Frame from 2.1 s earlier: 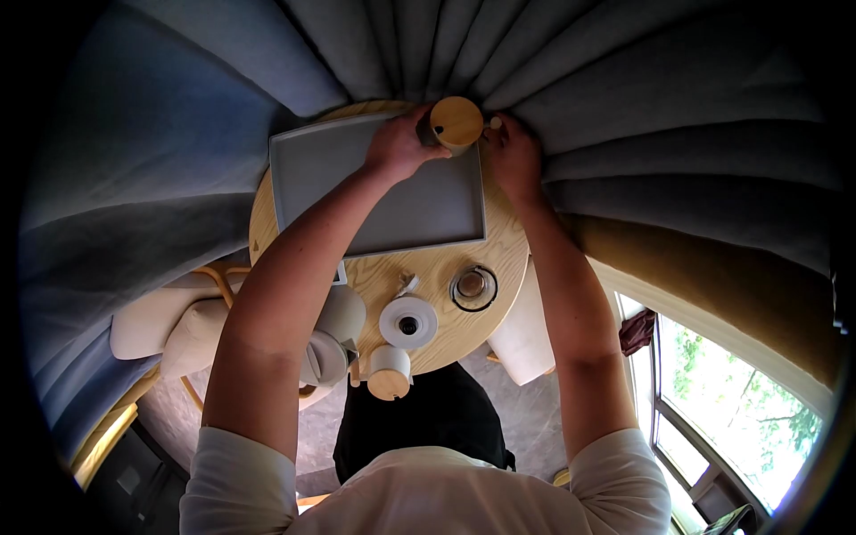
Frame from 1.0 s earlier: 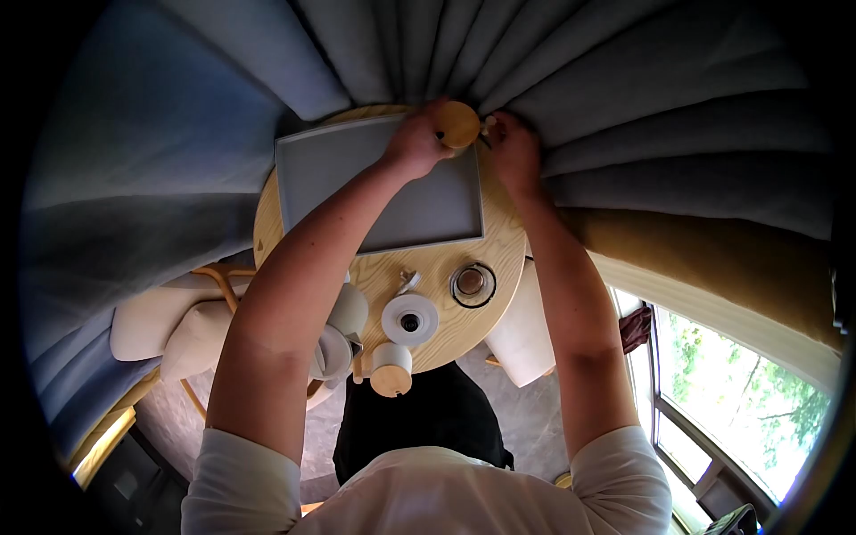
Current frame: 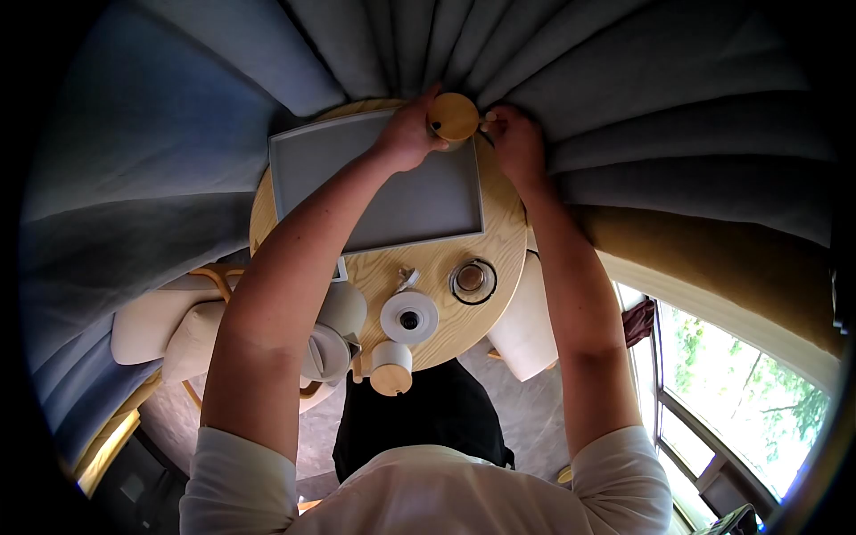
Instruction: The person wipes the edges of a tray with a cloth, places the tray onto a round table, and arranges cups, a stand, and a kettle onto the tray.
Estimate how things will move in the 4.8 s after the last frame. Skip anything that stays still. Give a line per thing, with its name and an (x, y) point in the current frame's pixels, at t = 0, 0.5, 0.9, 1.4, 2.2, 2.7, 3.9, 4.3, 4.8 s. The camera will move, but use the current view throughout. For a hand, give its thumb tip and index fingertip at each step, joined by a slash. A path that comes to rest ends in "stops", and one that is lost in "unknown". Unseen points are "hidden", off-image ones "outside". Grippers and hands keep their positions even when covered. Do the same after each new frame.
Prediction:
white mug with wooden lid: (391, 369) (391, 369) (391, 369) (391, 369) (391, 369) (391, 369) (394, 373) (404, 395) (437, 406)
left hand: (446, 144)/(437, 83) (424, 142)/(417, 77) (372, 194)/(364, 122) (375, 278)/(364, 212) (386, 436)/(365, 403) (359, 410)/(341, 380) (359, 384)/(360, 369) (365, 405)/(368, 394) (384, 418)/(394, 405)
right hand: (487, 121)/(489, 112) (497, 153)/(497, 136) (486, 243)/(492, 222) (470, 293)/(477, 272) (449, 392)/(454, 374) (412, 404)/(423, 380) (402, 391)/(412, 361) (411, 418)/(421, 387) (440, 426)/(462, 393)

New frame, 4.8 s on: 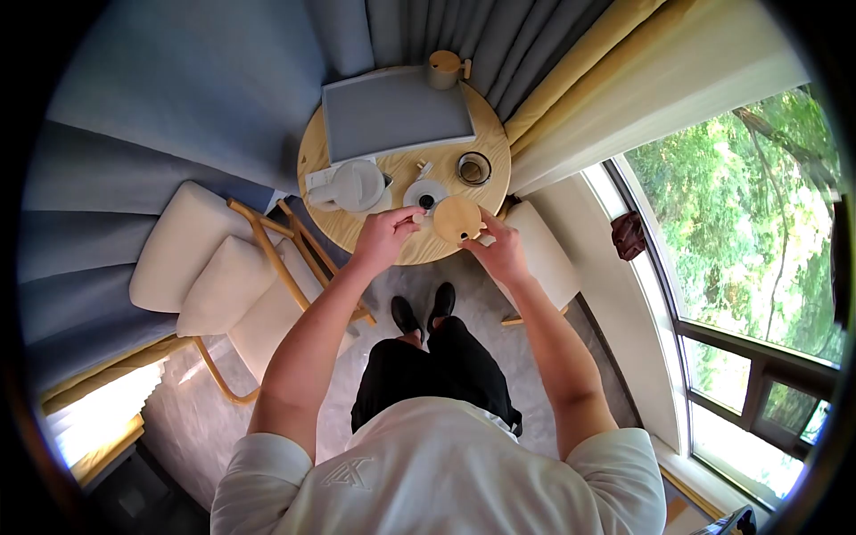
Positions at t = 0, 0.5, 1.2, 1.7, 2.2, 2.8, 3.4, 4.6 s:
white mug with wooden lid: (455, 219) (478, 153) (471, 101) (457, 99) (450, 98) stops
left hand: (411, 225)/(420, 211) (439, 162)/(442, 149) (445, 112)/(445, 102) (437, 115)/(436, 106) (437, 116)/(433, 108) (444, 123)/(439, 116) (443, 76)/(432, 73) (448, 93)/(436, 84)
right hand: (460, 245)/(474, 206) (488, 176)/(496, 141) (484, 120)/(484, 95) (471, 114)/(469, 97) (463, 113)/(460, 95) (462, 113)/(456, 95) (445, 125)/(456, 118) (468, 113)/(469, 107)

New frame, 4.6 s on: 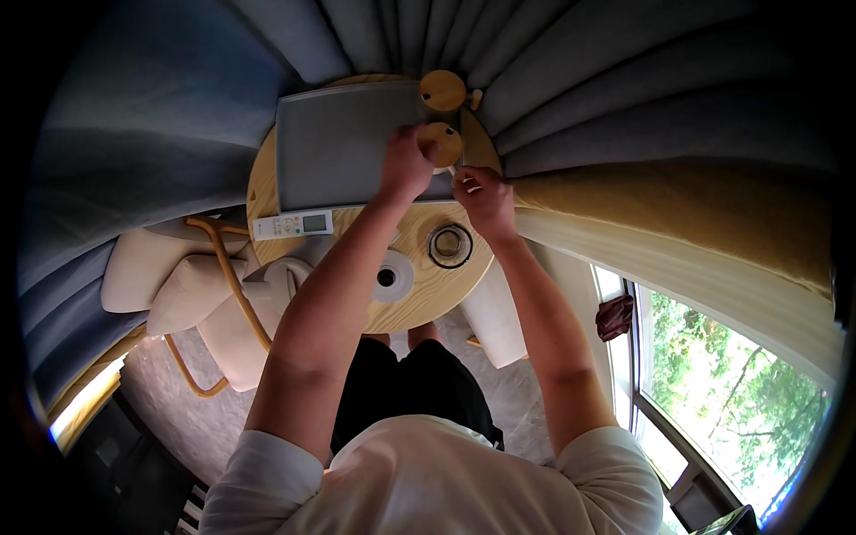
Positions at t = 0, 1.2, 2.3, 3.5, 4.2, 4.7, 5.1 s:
round white kettle base with plug: (387, 277) (387, 277) (387, 277) (387, 277) (386, 280) (395, 292) (391, 308)
left hand: (436, 144)/(423, 124) (441, 144)/(414, 140) (427, 266)/(418, 247) (364, 312)/(361, 293) (377, 300)/(367, 277) (384, 313)/(376, 290) (380, 330)/(371, 304)
right hand: (457, 182)/(462, 172) (477, 147)/(475, 133) (468, 247)/(469, 228) (406, 302)/(420, 279) (407, 286)/(415, 264) (415, 304)/(429, 279) (417, 323)/(436, 294)

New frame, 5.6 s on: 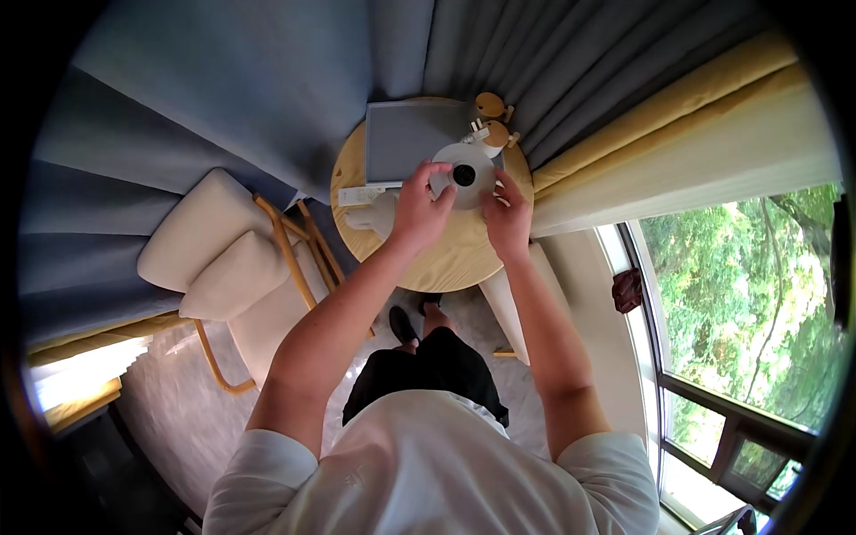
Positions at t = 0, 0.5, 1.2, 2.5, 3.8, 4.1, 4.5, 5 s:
round white kettle base with plug: (463, 175) (438, 131) (411, 121) (394, 119) stops
left hand: (453, 188)/(446, 168) (433, 141)/(419, 122) (405, 132)/(387, 105) (388, 134)/(389, 94) (346, 173)/(348, 164) (339, 183)/(344, 177) (339, 200)/(346, 195) (343, 236)/(330, 216)
right hand: (485, 192)/(496, 170) (460, 141)/(468, 124) (425, 129)/(432, 115) (394, 135)/(405, 131) (432, 168)/(437, 162) (438, 186)/(441, 181) (444, 203)/(443, 197) (454, 236)/(451, 225)

